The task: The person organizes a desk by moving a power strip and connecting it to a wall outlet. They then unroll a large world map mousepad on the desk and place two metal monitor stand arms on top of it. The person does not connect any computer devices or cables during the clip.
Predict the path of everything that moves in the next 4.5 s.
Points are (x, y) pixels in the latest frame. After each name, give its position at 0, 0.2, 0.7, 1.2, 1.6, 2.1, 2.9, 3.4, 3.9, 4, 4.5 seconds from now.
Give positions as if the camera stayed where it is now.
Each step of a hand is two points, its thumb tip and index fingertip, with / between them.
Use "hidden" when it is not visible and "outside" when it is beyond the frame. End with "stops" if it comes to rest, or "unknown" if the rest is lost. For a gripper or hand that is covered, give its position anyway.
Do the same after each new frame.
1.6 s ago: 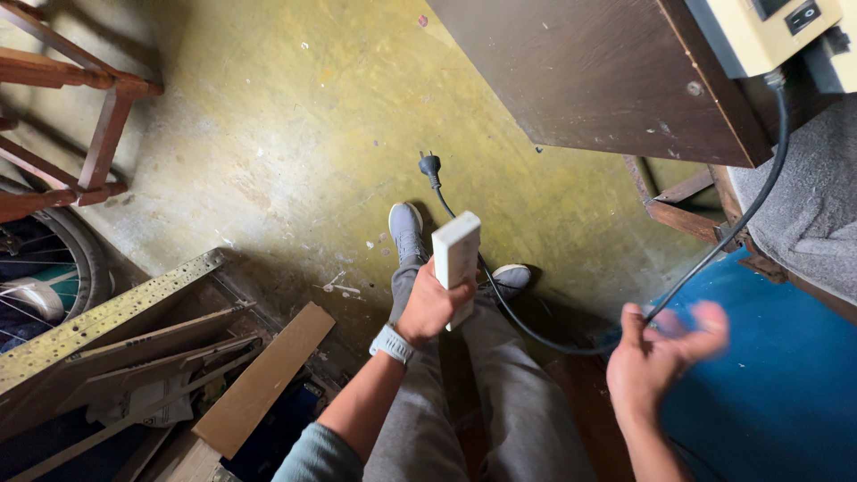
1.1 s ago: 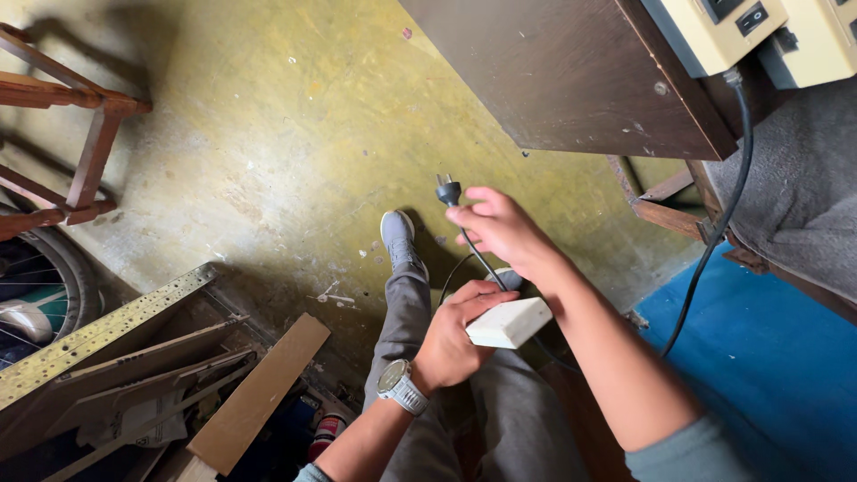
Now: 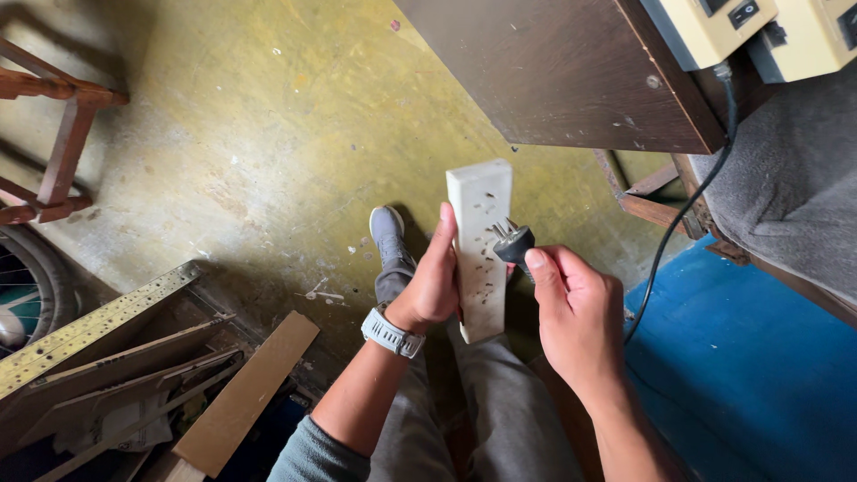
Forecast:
white power strip: (481, 249) (497, 256) (494, 255) (512, 233) (511, 231) (514, 243) (435, 248) (441, 217) (466, 163) stops
black plug with cord: (514, 245) (532, 245) (536, 241) (538, 238) (533, 243) (530, 256) (403, 221) (413, 194) (476, 139) (478, 136) (473, 129)
left hand: (445, 207)/(508, 222) (466, 219)/(520, 236) (475, 218)/(514, 253) (495, 226)/(513, 227) (534, 248)/(521, 203) (522, 251)/(520, 224) (384, 220)/(408, 198) (410, 200)/(425, 205) (468, 200)/(469, 192) (477, 202)/(479, 194) (494, 217)/(492, 210)
right hand: (531, 252)/(523, 262) (552, 244)/(557, 266) (544, 245)/(557, 254) (544, 245)/(557, 247) (535, 252)/(547, 250) (525, 263)/(540, 275) (540, 319)/(552, 291) (503, 271)/(517, 273) (515, 197)/(510, 191) (521, 184)/(517, 180) (525, 166)/(518, 149)

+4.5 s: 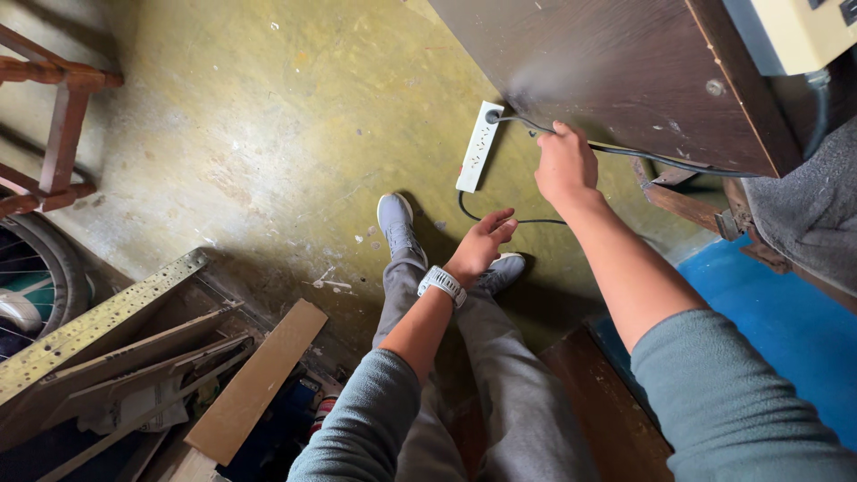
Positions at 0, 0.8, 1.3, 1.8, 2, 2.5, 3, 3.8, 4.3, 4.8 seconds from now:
black plug with cord: (491, 116) (507, 123) (507, 123) (507, 123) (507, 123) (505, 119) (489, 114) (461, 104) (455, 77) (449, 49)
beige multi-outlet voltage stabilizer: (809, 32) (809, 32) (809, 32) (809, 32) (809, 32) (809, 32) (642, 44) outside outside outside
left hand: (513, 222)/(510, 211) (499, 304)/(496, 283) (483, 411)/(477, 362) (264, 283)/(271, 302) (197, 211)/(195, 168) outside outside outside unknown
right hand: (549, 164)/(542, 144) (585, 340)/(583, 325) (780, 272)/(791, 229) (677, 202)/(693, 157) (738, 190)/(774, 170) (683, 205)/(720, 181) (742, 223)/(740, 215) (581, 33)/(583, 43) outside outside

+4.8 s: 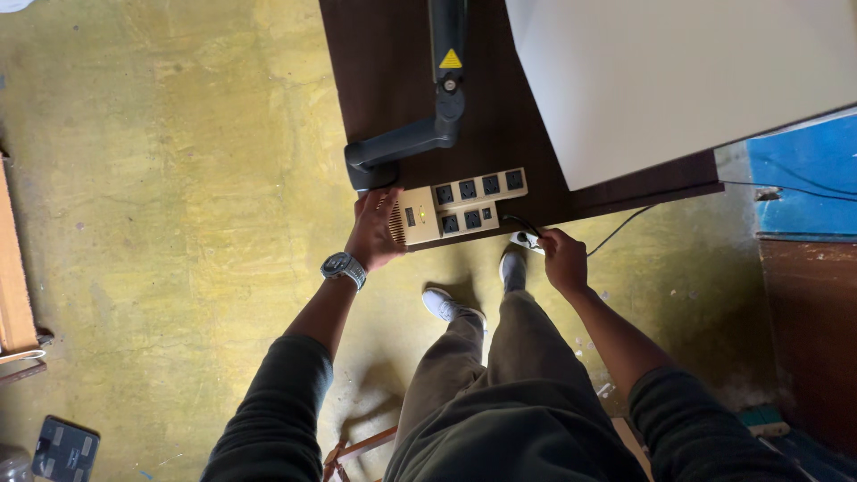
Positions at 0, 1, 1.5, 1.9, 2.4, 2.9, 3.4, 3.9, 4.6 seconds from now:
left hand: (406, 253)/(398, 187) (399, 253)/(393, 187) (418, 259)/(378, 194) (430, 329)/(399, 294) (435, 389)/(403, 358) (340, 427)/(316, 403) (268, 317)/(259, 301) (161, 201)/(170, 204) outside
right hand: (541, 239)/(543, 236) (528, 243)/(533, 238) (501, 323)/(489, 313) outside outside outside (321, 277)/(322, 275) (258, 143)/(266, 144) (268, 60)/(277, 67)

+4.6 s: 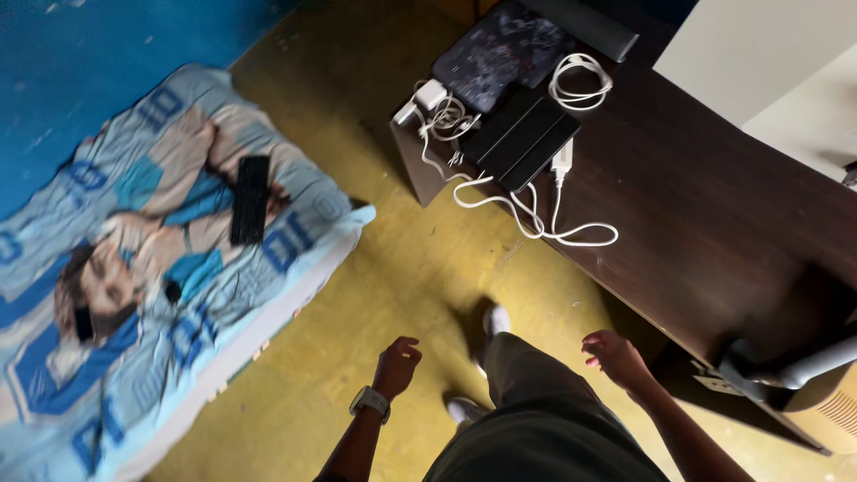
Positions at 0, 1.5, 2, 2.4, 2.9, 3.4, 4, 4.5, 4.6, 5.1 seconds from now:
left hand: (418, 354)/(415, 342) (407, 88)/(410, 88) (427, 52)/(431, 51) (456, 30)/(461, 31) (456, 12)/(461, 15) outside outside outside outside outside
right hand: (588, 345)/(585, 343) (469, 157)/(464, 159) (454, 119)/(450, 121) (442, 97)/(440, 98) (412, 74)/(412, 78) (409, 41)/(410, 45) outside outside outside outside/(499, 12)

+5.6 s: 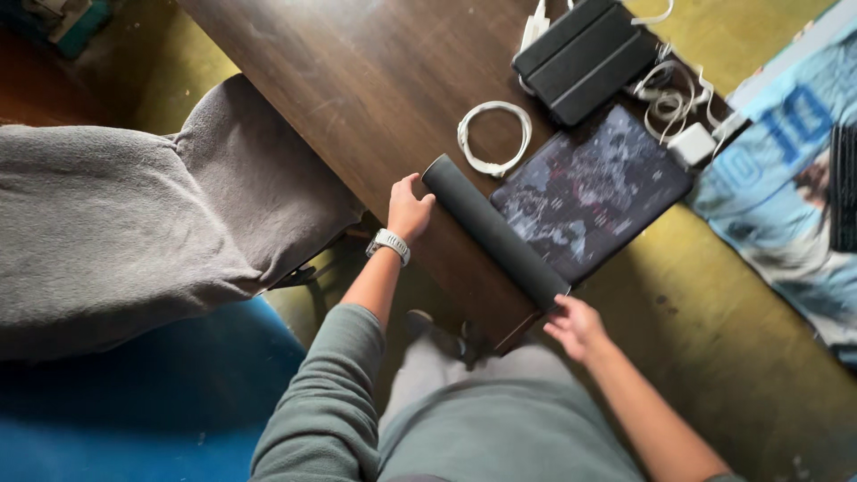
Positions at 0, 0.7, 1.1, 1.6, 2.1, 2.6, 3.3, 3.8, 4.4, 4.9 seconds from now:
large rolled world map mousepad: (495, 233) (496, 241) (449, 236) (438, 218) (401, 179) (310, 39) outside outside outside outside
left hand: (432, 197)/(416, 176) (436, 190)/(429, 185) (371, 212)/(371, 210) (337, 211)/(338, 224) (306, 203)/(306, 200) (239, 82)/(241, 81) outside outside outside (235, 34)/(235, 13)
right hand: (559, 297)/(554, 297) (559, 309)/(561, 312) (548, 277)/(547, 275) (557, 221)/(551, 220) (513, 150)/(514, 151) (403, 3)/(406, 0) outside outside outside outside

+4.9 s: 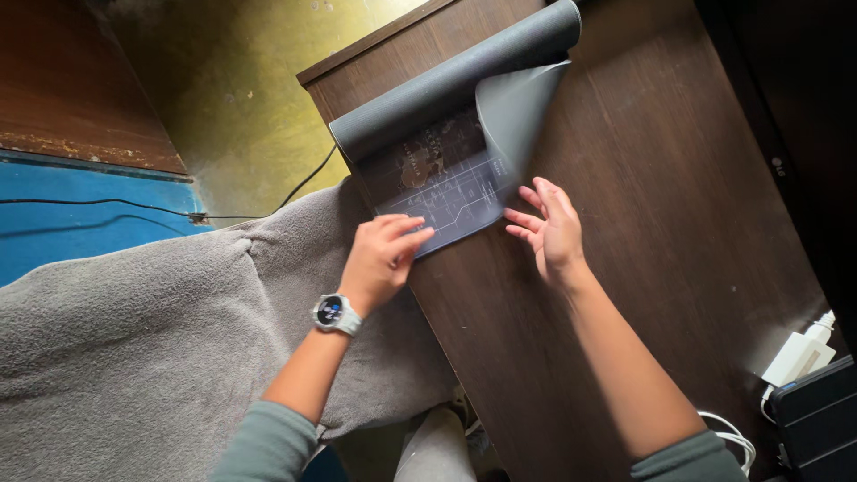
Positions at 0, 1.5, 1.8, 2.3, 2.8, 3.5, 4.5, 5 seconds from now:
large rolled world map mousepad: (453, 114) (582, 335) (585, 353) (586, 349) (576, 337) (586, 360) (611, 392) (602, 390)
coiled white cable: (723, 445) (723, 445) (723, 445) (702, 457) (737, 473) outside stops
left hand: (415, 249)/(429, 231) (536, 346)/(544, 297) (544, 357)/(553, 310) (528, 361)/(540, 305) (513, 350)/(526, 292) (539, 357)/(544, 313) (573, 395)/(576, 350) (569, 393)/(570, 345)
right hand: (547, 186)/(535, 179) (604, 396)/(609, 387) (610, 409)/(620, 398) (659, 479)/(694, 478) outside outside (620, 441)/(621, 441) (610, 439)/(615, 439)

